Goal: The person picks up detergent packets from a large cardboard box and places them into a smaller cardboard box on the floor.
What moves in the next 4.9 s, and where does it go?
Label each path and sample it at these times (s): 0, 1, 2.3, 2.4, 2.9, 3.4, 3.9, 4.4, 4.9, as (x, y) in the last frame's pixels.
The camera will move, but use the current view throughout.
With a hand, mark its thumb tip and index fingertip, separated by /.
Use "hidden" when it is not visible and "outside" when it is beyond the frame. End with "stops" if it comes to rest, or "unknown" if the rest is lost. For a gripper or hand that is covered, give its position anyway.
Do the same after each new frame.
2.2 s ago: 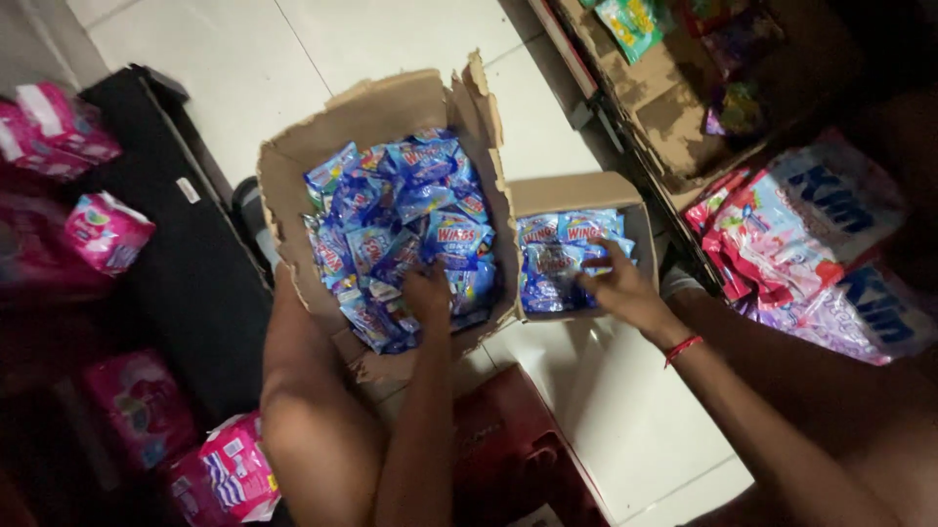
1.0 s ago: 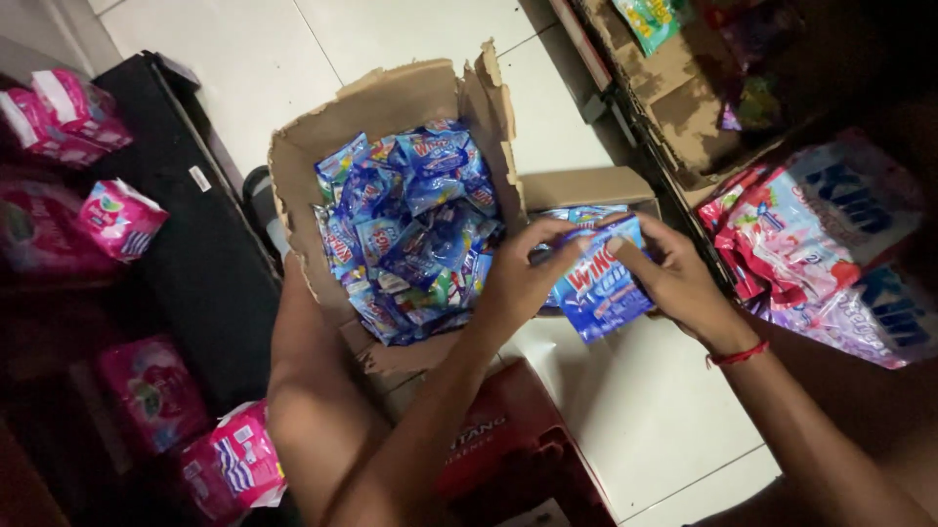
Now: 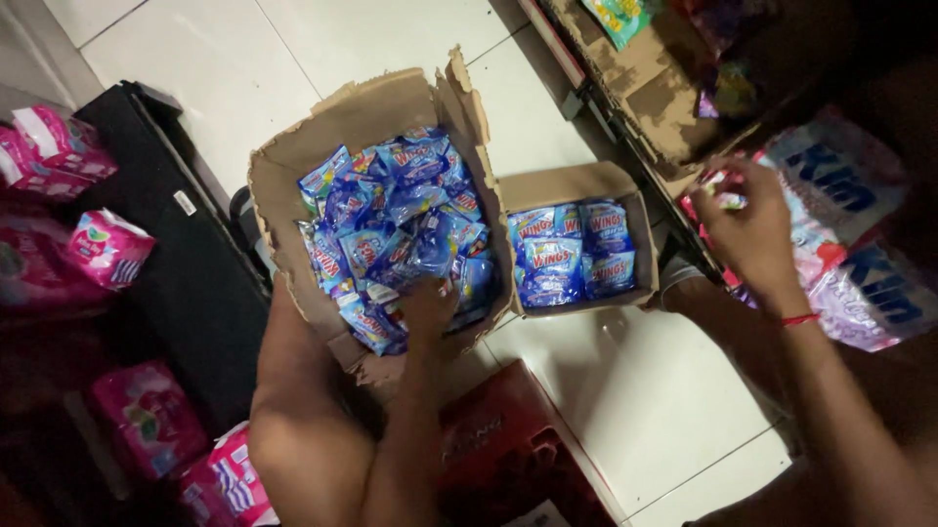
blue Wings detergent packet: hidden hidden (584, 245) (602, 228) (605, 230) (599, 223) (611, 218) stops
blue Wings detergent packet: hidden hidden hidden hidden (456, 234) (456, 234) (450, 231) (551, 228) (562, 285)
left hand: (456, 282)/(441, 280) (413, 330)/(412, 323) (538, 265)/(524, 239) (521, 255)/(504, 235) (432, 235)/(414, 229) (444, 251)/(431, 255) (459, 268)/(448, 267) (556, 265)/(548, 242) (531, 236)/(525, 231)
right hand: (695, 193)/(713, 165) (658, 216)/(662, 193) (622, 240)/(614, 224) (630, 229)/(625, 216) (602, 237)/(606, 214) (585, 240)/(590, 219) (578, 258)/(576, 228) (580, 238)/(556, 223) (580, 234)/(555, 247)

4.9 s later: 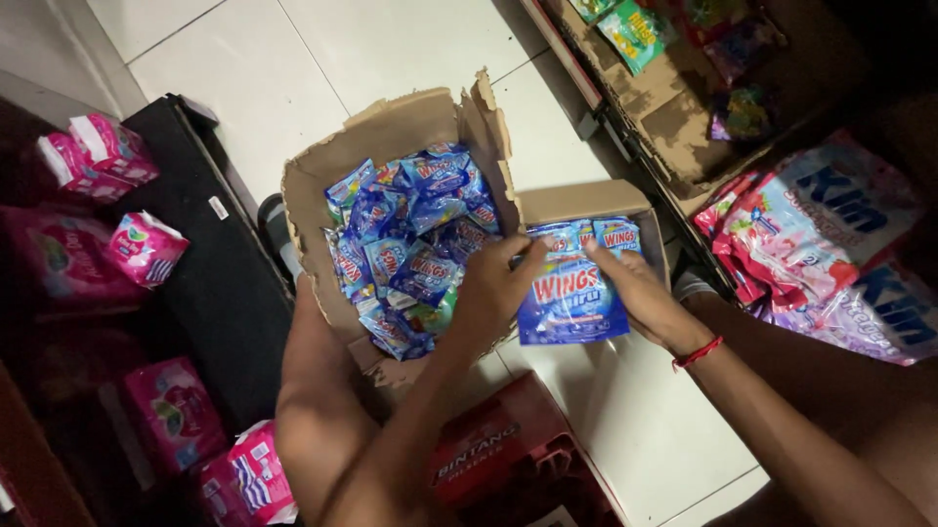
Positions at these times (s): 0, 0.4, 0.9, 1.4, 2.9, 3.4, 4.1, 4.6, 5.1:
blue Wings detergent packet: (572, 297) (601, 244) (564, 303) (564, 303) (564, 303) (564, 303) (564, 303) (564, 303) hidden
blue Wings detergent packet: (465, 242) (465, 242) (465, 242) (465, 242) (603, 293) (658, 286) (629, 297) stops
blue Wings detergent packet: (425, 274) (425, 274) (425, 274) (425, 274) (425, 274) (425, 274) (425, 274) (437, 283) (582, 282)
left hand: (545, 244)/(540, 241) (517, 213)/(513, 234) (486, 213)/(477, 221) (477, 280)/(465, 293) (574, 257)/(565, 252) (537, 233)/(521, 223) (434, 296)/(418, 304) (423, 276)/(430, 291) (557, 301)/(558, 285)
right hand: (591, 248)/(567, 260) (627, 230)/(619, 217) (627, 275)/(641, 257) (602, 273)/(607, 255) (612, 251)/(603, 252) (690, 262)/(701, 246) (658, 265)/(672, 241) (641, 276)/(642, 259) (609, 245)/(596, 236)

